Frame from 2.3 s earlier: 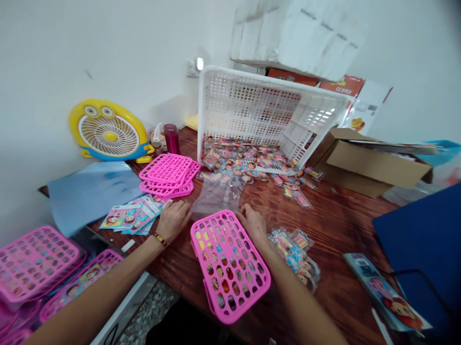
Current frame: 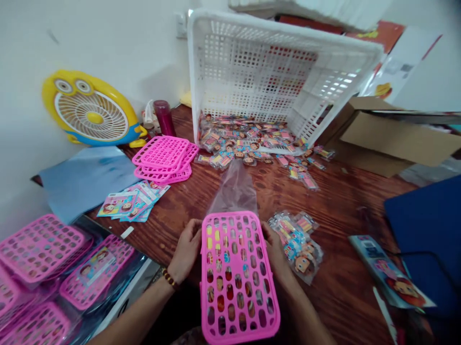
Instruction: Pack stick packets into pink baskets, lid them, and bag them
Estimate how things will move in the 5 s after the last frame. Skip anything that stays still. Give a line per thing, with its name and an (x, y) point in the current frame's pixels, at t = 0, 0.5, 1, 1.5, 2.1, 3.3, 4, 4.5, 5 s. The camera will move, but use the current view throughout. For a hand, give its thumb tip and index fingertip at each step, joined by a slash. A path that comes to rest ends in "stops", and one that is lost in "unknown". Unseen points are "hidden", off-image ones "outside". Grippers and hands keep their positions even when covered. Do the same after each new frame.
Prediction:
filled pink basket with lid: (238, 275) (239, 278) (226, 302) (229, 317) (233, 330) outside (234, 332) (237, 320) (238, 284)
clear plastic bag: (233, 194) (244, 198) (235, 214) (240, 225) (239, 233) (244, 239) (247, 242) (247, 246) (253, 235)
left hand: (208, 227)/(208, 230) (222, 234)/(214, 227) unknown
right hand: (252, 234)/(250, 232) (259, 238)/(255, 232) (257, 258)/(252, 253) (261, 278)/(254, 270) (267, 299)/(256, 300) outside outside/(281, 327) outside outside/(291, 320)

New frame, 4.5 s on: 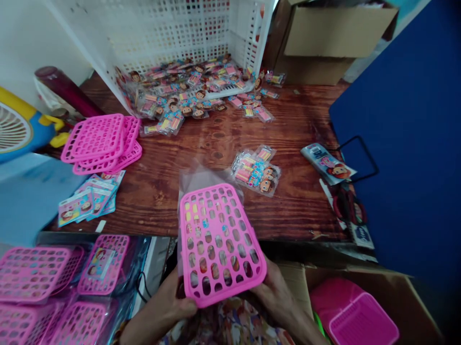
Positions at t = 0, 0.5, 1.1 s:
filled pink basket with lid: (220, 242) (215, 223) (215, 210)
clear plastic bag: (207, 190) (209, 178) (208, 183)
right hand: (240, 276)/(235, 251) (237, 259)/(252, 224) (241, 242)/(247, 231)

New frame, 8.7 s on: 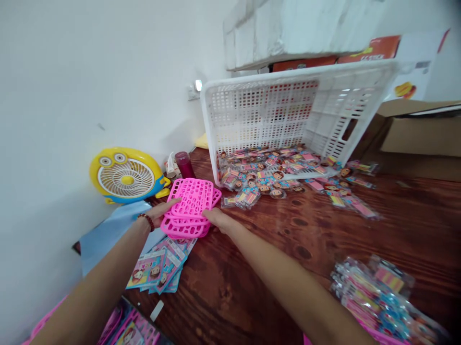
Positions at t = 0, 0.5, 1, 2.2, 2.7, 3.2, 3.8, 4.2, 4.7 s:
stack of pink lids: (190, 206) (181, 203) hidden hidden hidden hidden hidden hidden hidden
empty pink basket: (353, 338) (353, 338) (353, 338) (353, 338) (353, 338) outside (228, 228) (224, 221) (224, 221)
small pile of stick packets: (382, 297) (382, 297) (382, 297) (382, 297) (382, 297) (382, 297) (358, 309) (348, 335) (346, 332)
left hand: (185, 201)/(185, 205) (166, 230)/(166, 211) unknown

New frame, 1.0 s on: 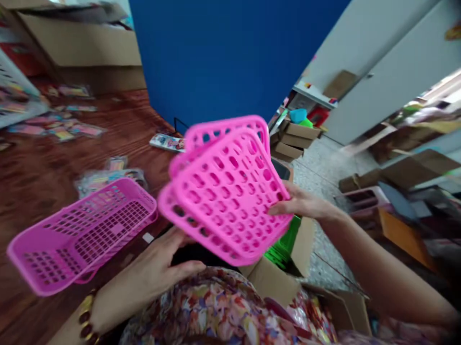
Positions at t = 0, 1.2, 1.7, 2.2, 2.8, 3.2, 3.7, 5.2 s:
stack of pink lids: (227, 192) (238, 230) (236, 226) hidden hidden hidden hidden hidden
empty pink basket: (86, 233) (86, 233) (86, 233) (104, 226) outside outside stops
small pile of stick packets: (109, 179) (109, 179) (109, 179) (109, 179) (98, 200) (80, 223) (78, 223) (59, 222)
left hand: (195, 259)/(196, 229) (178, 266)/(178, 248) (179, 269)/(179, 250) (103, 263)/(100, 239) outside (76, 249)/(67, 236) (87, 247)/(72, 236) (77, 249)/(32, 229)
right hand: (269, 215)/(248, 189) (247, 229)/(242, 231) (243, 226)/(242, 234) unknown

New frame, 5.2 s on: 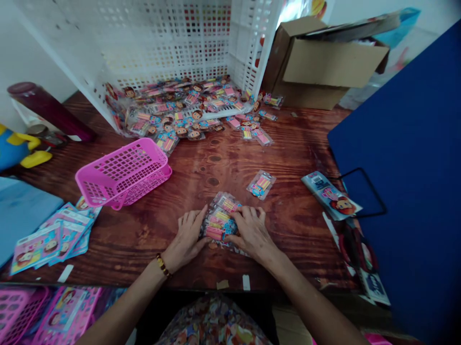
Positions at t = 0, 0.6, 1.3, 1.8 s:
small pile of stick packets: (223, 220) (221, 223) (211, 203) hidden
left hand: (210, 234)/(207, 205) (202, 219)/(220, 200) unknown
right hand: (226, 236)/(230, 216) (229, 229)/(223, 220) (199, 132)/(200, 130) outside

